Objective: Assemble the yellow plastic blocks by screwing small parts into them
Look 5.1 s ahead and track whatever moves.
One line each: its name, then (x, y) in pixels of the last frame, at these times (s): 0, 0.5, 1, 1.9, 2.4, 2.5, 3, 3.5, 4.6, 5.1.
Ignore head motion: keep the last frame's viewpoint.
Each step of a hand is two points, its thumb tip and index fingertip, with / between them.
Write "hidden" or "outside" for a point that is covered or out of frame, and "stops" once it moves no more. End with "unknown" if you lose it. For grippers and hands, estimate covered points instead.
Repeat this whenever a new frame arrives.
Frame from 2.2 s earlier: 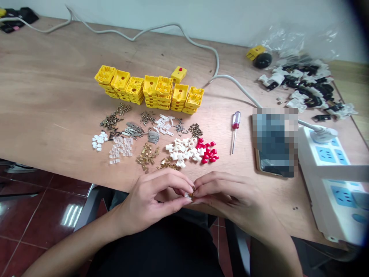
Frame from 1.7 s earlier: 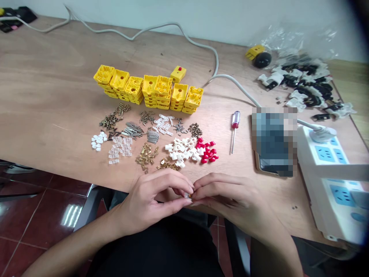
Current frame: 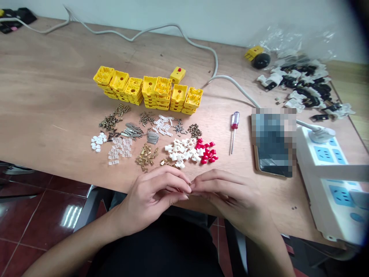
small brass contact: hidden hidden (196, 191) (191, 185) (187, 189) (187, 189) (188, 188) (187, 189) (185, 193) (185, 192)
left hand: (185, 194)/(192, 195) (185, 196)/(193, 195) (184, 197)/(190, 195) (186, 198)/(189, 190) (188, 203)/(187, 187) (189, 205)/(188, 187) (186, 199)/(183, 188) (188, 200)/(184, 187) (188, 206)/(189, 195) (187, 204)/(187, 193)
right hand: (200, 187)/(190, 191) (196, 193)/(191, 191) (203, 193)/(200, 193) (201, 190)/(194, 191) (208, 187)/(194, 194) (206, 185)/(193, 195) (201, 197)/(193, 195) (201, 197)/(190, 197) (204, 205)/(190, 198) (203, 206)/(189, 196)

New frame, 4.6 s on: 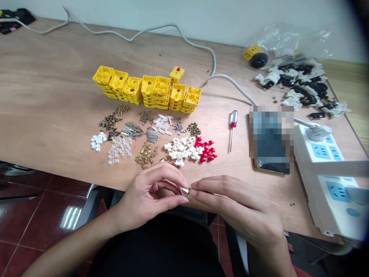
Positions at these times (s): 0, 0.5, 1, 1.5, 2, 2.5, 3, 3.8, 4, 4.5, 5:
small clear plastic holder: (182, 192) (181, 191) hidden hidden hidden hidden hidden (173, 195) (173, 195) (172, 197) (172, 198)
small brass contact: (185, 190) (185, 190) (179, 188) (180, 186) (177, 194) (174, 203) (176, 198) (176, 192) (176, 192) (174, 195) (174, 195)
left hand: (188, 203)/(189, 192) (186, 201)/(187, 190) (181, 191)/(182, 188) (178, 189)/(178, 190) (180, 206)/(176, 207) (180, 206)/(174, 205) (178, 202)/(177, 197) (177, 206)/(174, 190) (177, 206)/(174, 190) stops
right hand: (203, 202)/(190, 195) (202, 203)/(189, 193) (196, 197)/(183, 192) (192, 192)/(183, 189) (183, 211)/(173, 209) (188, 205)/(174, 203) (191, 201)/(176, 200) (194, 205)/(175, 197) (195, 206)/(175, 196) (192, 203)/(178, 197) (189, 199)/(177, 196)

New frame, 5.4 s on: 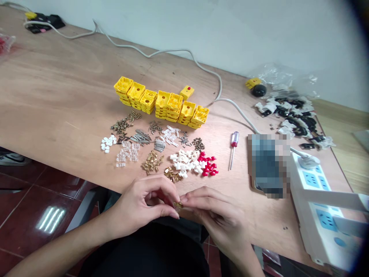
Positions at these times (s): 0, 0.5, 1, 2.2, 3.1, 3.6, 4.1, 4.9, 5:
left hand: (181, 216)/(179, 205) (180, 219)/(178, 203) (179, 218)/(177, 201) (173, 200)/(175, 202) (176, 204)/(179, 195) (94, 156)/(102, 150) (102, 153)/(106, 149) stops
right hand: (191, 203)/(181, 205) (189, 203)/(181, 205) (193, 202)/(183, 208) (188, 210)/(173, 204) (188, 207)/(181, 199) (170, 182)/(163, 177) (131, 137)/(135, 141) (126, 129)/(128, 135) (126, 130)/(129, 136)

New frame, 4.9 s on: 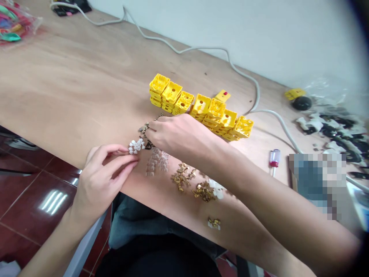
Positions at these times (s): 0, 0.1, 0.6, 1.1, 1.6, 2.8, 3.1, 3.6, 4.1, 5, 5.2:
small white plastic cap: hidden hidden hidden hidden hidden hidden (139, 165) (167, 179) (212, 190) (217, 204) (217, 204)
small dark metal part: hidden hidden hidden hidden hidden hidden (181, 172) (231, 200) (233, 189) (222, 203) (219, 203)
left hand: (132, 160)/(138, 157) (132, 160)/(137, 158) (134, 161)/(140, 159) (134, 162)/(138, 159) (134, 161)/(139, 159) (136, 166)/(141, 162) (134, 169)/(145, 163) (160, 177)/(173, 175) (204, 192)/(220, 196) (204, 199)/(221, 206) (204, 201)/(222, 210)
right hand: (159, 134)/(158, 140) (159, 135)/(158, 141) (154, 138)/(154, 141) (154, 141)/(156, 142) (155, 146)/(153, 141) (155, 137)/(160, 144) (190, 164)/(190, 171) (240, 200)/(236, 203) (238, 189)/(230, 187) (224, 204)/(229, 216) (221, 202)/(224, 215)

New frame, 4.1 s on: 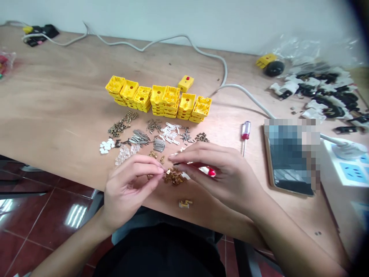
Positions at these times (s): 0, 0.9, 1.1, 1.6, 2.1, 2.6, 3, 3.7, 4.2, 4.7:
small white plastic cap: (163, 171) (168, 182) (168, 182) (167, 183) (167, 184) (164, 183) (172, 205) (183, 204) (198, 205) hidden
small dark metal part: (174, 165) (168, 180) (168, 180) (168, 184) (167, 185) (165, 186) (173, 208) hidden hidden hidden
left hand: (160, 175)/(165, 174) (160, 181)/(167, 183) (160, 183)/(167, 186) (163, 184)/(170, 188) (160, 183)/(167, 188) (162, 183)/(164, 185) (174, 204)/(166, 196) (186, 206)/(176, 183) (192, 223)/(189, 204) (184, 212)/(195, 204)
right hand: (181, 165)/(169, 163) (171, 181)/(173, 190) (170, 179)/(172, 190) (172, 178)/(172, 193) (172, 184)/(167, 192) (173, 183)/(165, 189) (185, 198)/(173, 210) (195, 215)/(185, 210) (206, 213)/(197, 210) (204, 209)/(195, 208)

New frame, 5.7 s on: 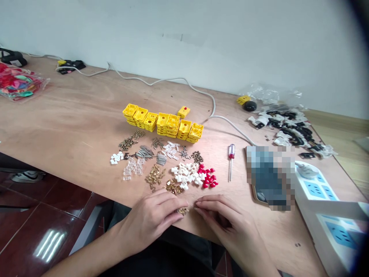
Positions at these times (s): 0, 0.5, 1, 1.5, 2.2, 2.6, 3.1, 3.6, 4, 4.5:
white plastic rocker piece: hidden hidden hidden hidden (183, 201) (184, 210) (188, 218) (184, 206) (182, 202) (181, 205)
red plastic button: hidden hidden hidden hidden (208, 197) (208, 202) (194, 214) (187, 206) (187, 202) (182, 205)
left hand: (182, 214)/(191, 207) (183, 216)/(190, 207) (192, 201)/(196, 199) (192, 194)/(194, 190) (180, 211)/(190, 213) (178, 219)/(187, 220) (180, 224)/(192, 223) (179, 214)/(188, 213) (178, 208)/(183, 200) (179, 209)/(184, 204)
right hand: (202, 208)/(197, 207) (204, 207)/(196, 207) (210, 198)/(203, 191) (209, 198)/(201, 192) (208, 196)/(203, 193) (209, 202)/(204, 201) (194, 218)/(191, 222) (194, 208)/(185, 210) (190, 205)/(184, 207) (193, 205)/(181, 211)

